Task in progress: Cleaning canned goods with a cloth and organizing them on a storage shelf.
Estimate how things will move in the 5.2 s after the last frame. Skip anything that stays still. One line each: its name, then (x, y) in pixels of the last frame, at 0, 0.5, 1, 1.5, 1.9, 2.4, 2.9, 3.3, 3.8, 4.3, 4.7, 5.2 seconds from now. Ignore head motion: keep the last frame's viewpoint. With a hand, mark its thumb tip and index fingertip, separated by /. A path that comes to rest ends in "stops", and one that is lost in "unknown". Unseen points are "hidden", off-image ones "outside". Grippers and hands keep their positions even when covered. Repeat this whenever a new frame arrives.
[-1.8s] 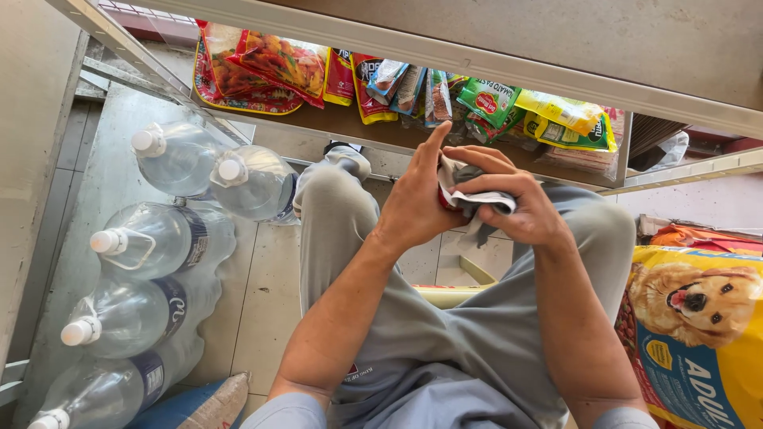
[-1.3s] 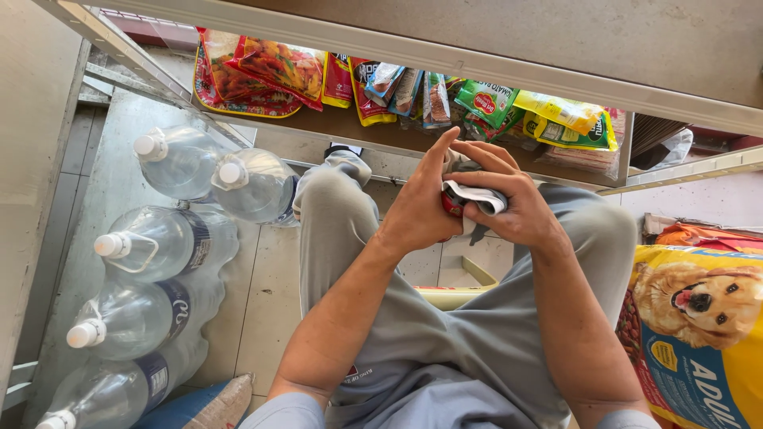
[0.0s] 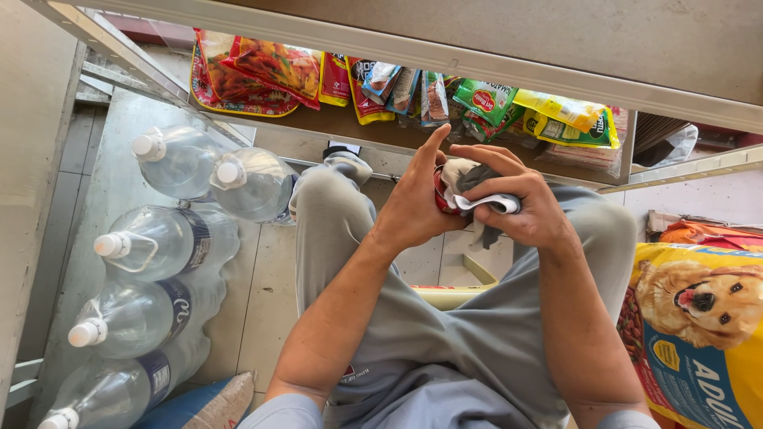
red food can: (446, 191) (438, 196) (430, 188) (433, 184) (429, 194) (432, 195) (438, 190) (434, 199) (433, 199) (433, 204) (442, 193) (439, 195)
grey and white cloth: (479, 194) (467, 190) (454, 183) (458, 184) (463, 181) (467, 180) (468, 181) (473, 178) (469, 185) (469, 179) (466, 188) (462, 189)
left hand: (467, 220)/(444, 128) (437, 142)/(435, 135) (416, 125)/(428, 140) (422, 128)/(432, 143) (435, 129)/(439, 146) (440, 129)/(443, 144) (430, 136)/(433, 144) (433, 145)/(435, 156) (434, 145)/(435, 155) (436, 150)/(435, 157) (437, 148)/(434, 152) (444, 145)/(437, 149)
right hand: (471, 217)/(461, 202) (453, 241)/(462, 134) (416, 244)/(444, 137) (416, 229)/(446, 142) (433, 191)/(453, 145) (433, 201)/(461, 143) (421, 216)/(454, 143) (451, 179)/(465, 154) (440, 188)/(456, 153) (439, 197)/(463, 154) (430, 222)/(456, 149) (425, 236)/(455, 150)

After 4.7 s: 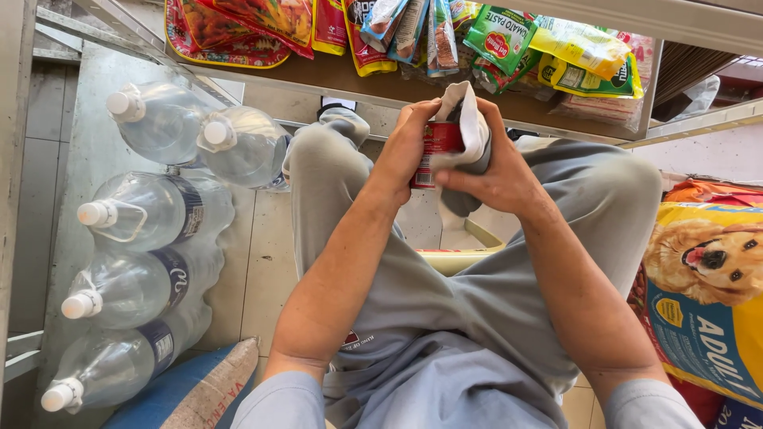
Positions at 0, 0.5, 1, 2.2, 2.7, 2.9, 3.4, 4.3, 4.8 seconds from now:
red food can: (440, 151) (436, 154) (438, 153) (441, 148) (432, 139) (430, 138) (434, 153) (438, 136) (444, 149)
grey and white cloth: (466, 145) (461, 147) (463, 142) (486, 114) (463, 130) (461, 129) (468, 124) (470, 125) (476, 122)
left hand: (435, 100)/(432, 106) (442, 96)/(436, 102) (441, 92)/(434, 94) (432, 111)/(448, 105) (423, 101)/(450, 115) (420, 106)/(447, 114) (431, 114)/(447, 119) (449, 128)/(425, 104) (432, 94)/(447, 112)
right hand: (426, 184)/(456, 100) (421, 199)/(454, 102) (415, 195)/(458, 98) (471, 123)/(499, 88) (444, 174)/(471, 87) (443, 166)/(467, 88) (455, 129)/(468, 89) (448, 157)/(472, 95) (431, 171)/(475, 89)

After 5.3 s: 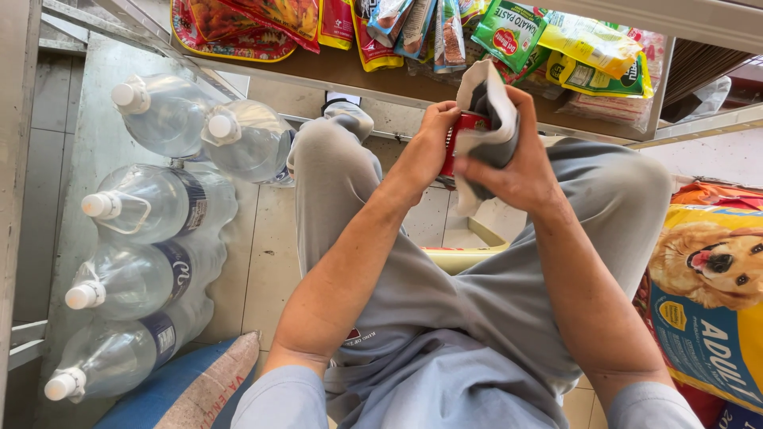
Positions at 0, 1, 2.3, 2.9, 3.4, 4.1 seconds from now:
red food can: (460, 143) (456, 145) (452, 135) (460, 137) (487, 127) (495, 131)
grey and white cloth: (486, 123) (498, 112) (486, 124) (493, 124) (537, 114) (547, 113)
left hand: (453, 106)/(460, 106) (469, 113)/(465, 115) (451, 96)/(473, 107) (447, 98)/(461, 110) (457, 98)/(484, 127) (466, 109)/(491, 102)
right hand: (439, 166)/(489, 87) (477, 126)/(513, 90) (447, 177)/(496, 86) (448, 183)/(497, 83) (490, 167)/(537, 80) (499, 173)/(530, 90)

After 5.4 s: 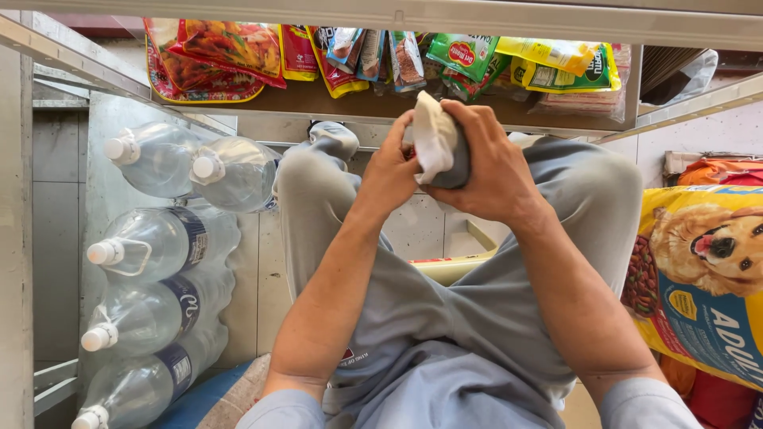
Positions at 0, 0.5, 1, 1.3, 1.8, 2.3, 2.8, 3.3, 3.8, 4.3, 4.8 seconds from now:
red food can: (414, 145) (422, 149) (409, 146) (408, 152) (427, 152) (428, 150) (414, 157) (412, 151) (411, 164) stops
grey and white cloth: (439, 143) (454, 139) (439, 144) (437, 150) (471, 149) (469, 147) (439, 151) (444, 148) (433, 150) (430, 155) (435, 157)
left hand: (437, 151)/(419, 115) (414, 109)/(435, 128) (391, 105)/(391, 110) (405, 109)/(420, 117) (414, 120)/(430, 111) (401, 116)/(413, 111) (407, 113)/(397, 109) (397, 112)/(399, 116) (411, 108)/(401, 110) (413, 116)/(405, 119) (391, 102)/(415, 119)
right hand: (425, 195)/(445, 102) (420, 193)/(453, 98) (416, 191)/(444, 99) (420, 202)/(436, 106) (417, 196)/(462, 101) (419, 195)/(460, 100) (435, 201)/(436, 109) (429, 200)/(439, 104) (437, 204)/(431, 110) (434, 208)/(427, 116) (419, 212)/(424, 116)

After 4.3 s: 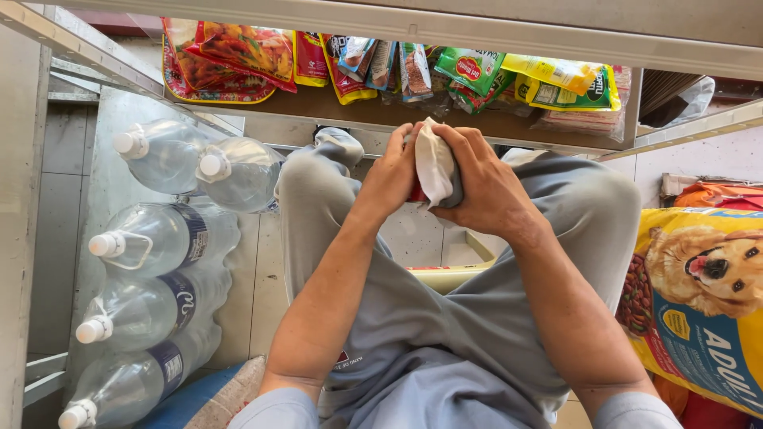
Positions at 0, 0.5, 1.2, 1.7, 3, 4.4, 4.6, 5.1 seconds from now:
red food can: (417, 173) (417, 171) (429, 163) (425, 173) (431, 182) (437, 179) stops
grey and white cloth: (438, 164) (443, 166) (465, 156) (445, 162) (465, 155) (471, 156) (485, 152) (464, 167)
left hand: (423, 126)/(414, 129) (402, 111)/(423, 130) (414, 117)/(429, 128) (427, 134)/(406, 123) (434, 125)/(442, 150) (431, 132)/(436, 142) (440, 137)/(441, 143) (434, 138)/(435, 138)
right hand: (439, 217)/(436, 127) (424, 219)/(434, 126) (416, 207)/(450, 118) (429, 212)/(440, 123) (447, 162)/(462, 124) (440, 169)/(455, 131) (458, 153)/(476, 126) (437, 190)/(441, 141)

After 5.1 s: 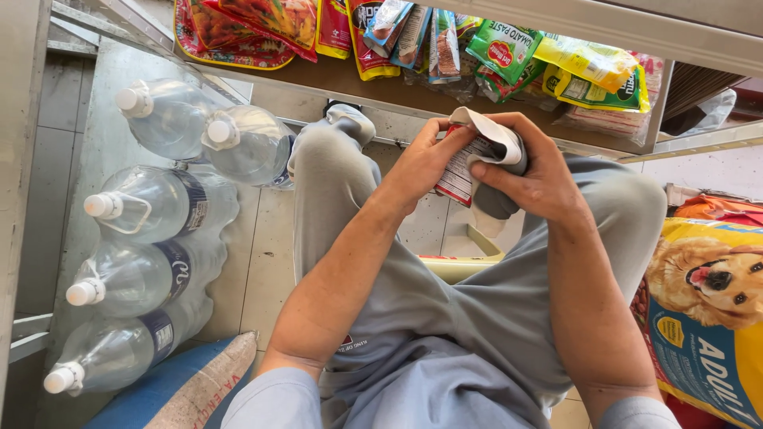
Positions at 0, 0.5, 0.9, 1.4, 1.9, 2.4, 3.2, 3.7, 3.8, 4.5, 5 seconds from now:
grey and white cloth: (495, 157) (498, 159) (504, 163) (491, 149) (499, 163) (500, 167) (501, 159) (501, 170) (503, 172) (504, 168) (508, 168)
right hand: (463, 178)/(475, 128) (470, 177)/(475, 139) (474, 169)/(490, 150) (458, 165)/(476, 119) (467, 178)/(482, 149) (466, 182)/(482, 152) (485, 171)/(502, 126) (479, 185)/(483, 146) (480, 176)/(490, 147) (478, 175)/(491, 150) (482, 171)/(497, 158)

